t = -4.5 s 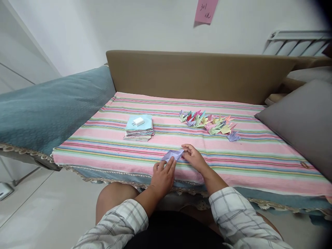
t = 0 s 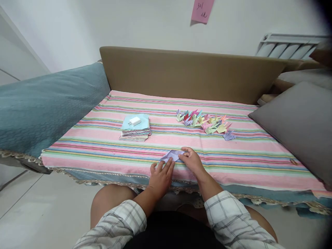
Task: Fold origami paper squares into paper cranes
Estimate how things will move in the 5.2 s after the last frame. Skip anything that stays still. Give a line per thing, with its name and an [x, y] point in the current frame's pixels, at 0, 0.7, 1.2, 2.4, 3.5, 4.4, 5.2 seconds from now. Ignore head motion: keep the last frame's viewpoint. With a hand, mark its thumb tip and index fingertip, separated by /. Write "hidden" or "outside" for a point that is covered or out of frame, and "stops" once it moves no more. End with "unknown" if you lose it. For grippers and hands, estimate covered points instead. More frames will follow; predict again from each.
left hand: [170, 173]/[175, 162] [170, 174]/[175, 162] [170, 174]/[175, 162] [170, 174]/[175, 163] [174, 170]/[174, 158] [173, 166]/[173, 159] [164, 157]/[168, 156]
right hand: [178, 154]/[181, 149] [181, 154]/[182, 149] [183, 153]/[183, 149] [184, 155]/[182, 150] [179, 160]/[175, 161] [175, 160]/[173, 158] [177, 155]/[176, 146]

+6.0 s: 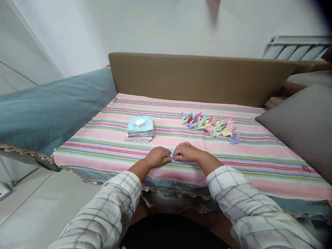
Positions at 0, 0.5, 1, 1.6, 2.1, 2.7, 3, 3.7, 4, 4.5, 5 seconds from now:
left hand: [171, 160]/[171, 161] [168, 160]/[167, 161] [169, 157]/[165, 161] [169, 159]/[166, 161] [169, 158]/[166, 161] [168, 160]/[165, 161] [163, 160]/[163, 157] [167, 166]/[170, 155] [167, 168]/[170, 161] [178, 176]/[178, 160] [177, 176]/[179, 159]
right hand: [176, 159]/[174, 160] [171, 155]/[174, 158] [177, 160]/[175, 158] [175, 158]/[177, 158] [175, 156]/[176, 157] [173, 156]/[174, 155] [174, 157]/[174, 156] [174, 156]/[175, 156] [174, 156]/[175, 156] [176, 150]/[176, 151] [179, 153]/[180, 154]

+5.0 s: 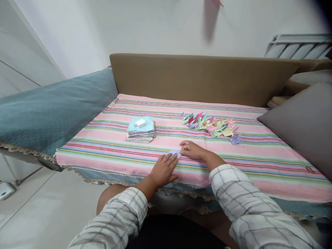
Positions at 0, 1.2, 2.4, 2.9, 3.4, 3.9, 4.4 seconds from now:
left hand: [178, 177]/[179, 160] [177, 177]/[179, 158] [177, 177]/[179, 158] [177, 177]/[178, 158] [176, 177]/[178, 157] [169, 177]/[168, 159] [163, 159]/[165, 156]
right hand: [180, 153]/[181, 155] [184, 152]/[184, 152] [177, 167]/[176, 153] [176, 163]/[178, 149] [173, 166]/[173, 151] [173, 164]/[172, 152] [172, 167]/[169, 156]

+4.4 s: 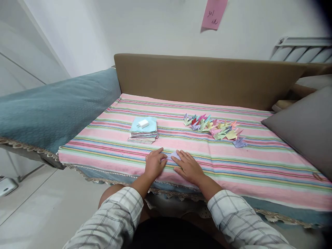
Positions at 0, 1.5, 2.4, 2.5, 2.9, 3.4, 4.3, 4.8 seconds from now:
lavender folded origami paper: [172, 157] [173, 156] [172, 157] [172, 157] [171, 158] [178, 156] stops
left hand: [165, 160]/[167, 157] [171, 157]/[168, 160] [168, 160]/[167, 156] [167, 160]/[166, 156] [162, 161]/[166, 154] [178, 178]/[177, 159] stops
right hand: [174, 169]/[171, 157] [176, 163]/[174, 158] [176, 159]/[175, 161] [176, 159]/[175, 161] [176, 160]/[175, 161] [181, 163]/[177, 158] [182, 166]/[180, 160] [182, 166]/[182, 158]

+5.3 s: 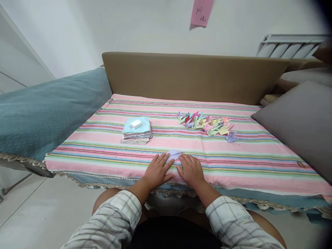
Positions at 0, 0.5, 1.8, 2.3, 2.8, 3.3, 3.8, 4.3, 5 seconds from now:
lavender folded origami paper: [174, 155] [174, 154] [166, 158] [166, 156] [166, 156] [166, 156] [166, 156] [174, 156] [173, 154]
left hand: [173, 176]/[175, 160] [173, 175]/[175, 160] [168, 177]/[166, 159] [164, 156]/[162, 151] [163, 155]/[161, 151] [162, 155]/[161, 152] [161, 157]/[164, 148] [176, 175]/[175, 156] [176, 175]/[174, 156]
right hand: [178, 164]/[178, 156] [173, 170]/[172, 160] [167, 168]/[168, 153] [170, 160]/[168, 152] [169, 160]/[167, 151] [170, 157]/[168, 151] [170, 157]/[168, 151] [176, 165]/[174, 157] [174, 162]/[173, 152]

